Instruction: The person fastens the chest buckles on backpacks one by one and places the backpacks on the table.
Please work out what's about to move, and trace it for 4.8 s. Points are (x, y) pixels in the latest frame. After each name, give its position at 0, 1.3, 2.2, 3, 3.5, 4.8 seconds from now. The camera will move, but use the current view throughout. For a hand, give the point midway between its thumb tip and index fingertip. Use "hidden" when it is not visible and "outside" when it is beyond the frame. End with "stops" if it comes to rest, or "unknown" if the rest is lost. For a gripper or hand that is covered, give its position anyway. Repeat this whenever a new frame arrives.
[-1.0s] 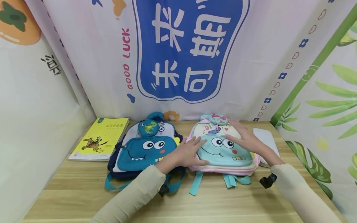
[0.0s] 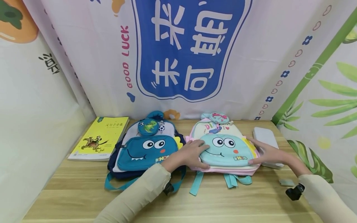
pink and mint dinosaur backpack: (221, 147) (221, 147) (222, 145) (224, 143) (225, 143) (223, 139)
right hand: (242, 149) (242, 153) (240, 149) (239, 143) (237, 145) (221, 124)

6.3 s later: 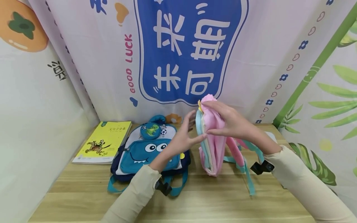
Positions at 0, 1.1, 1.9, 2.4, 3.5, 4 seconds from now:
pink and mint dinosaur backpack: (213, 136) (210, 135) (206, 134) (206, 134) (200, 136) (200, 137)
left hand: (197, 122) (200, 111) (194, 110) (191, 110) (184, 113) (182, 115)
right hand: (200, 118) (207, 120) (220, 126) (220, 135) (206, 152) (203, 154)

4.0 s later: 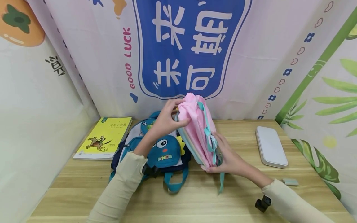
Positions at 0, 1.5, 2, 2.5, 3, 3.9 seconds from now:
pink and mint dinosaur backpack: (200, 133) (208, 137) (211, 139) (215, 140) (219, 144) (222, 145)
left hand: (182, 111) (186, 128) (187, 135) (189, 140) (190, 146) (194, 155)
right hand: (204, 150) (216, 152) (219, 153) (224, 155) (230, 156) (232, 158)

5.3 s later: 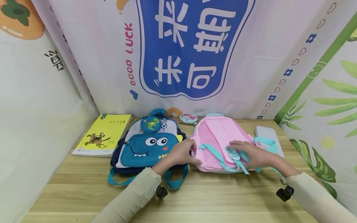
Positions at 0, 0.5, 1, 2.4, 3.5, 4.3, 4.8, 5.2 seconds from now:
left hand: (194, 156) (195, 145) (209, 140) (235, 147) (229, 150) (227, 148) (225, 147) (222, 147)
right hand: (231, 157) (231, 154) (233, 147) (237, 148) (236, 148) (236, 148) (236, 148) (233, 148)

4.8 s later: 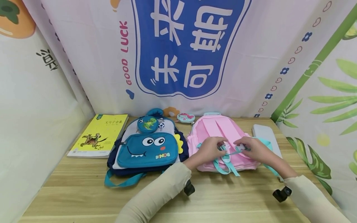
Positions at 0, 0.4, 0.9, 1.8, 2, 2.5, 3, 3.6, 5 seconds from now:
right hand: (233, 147) (231, 147) (229, 148) (226, 150) (226, 149) stops

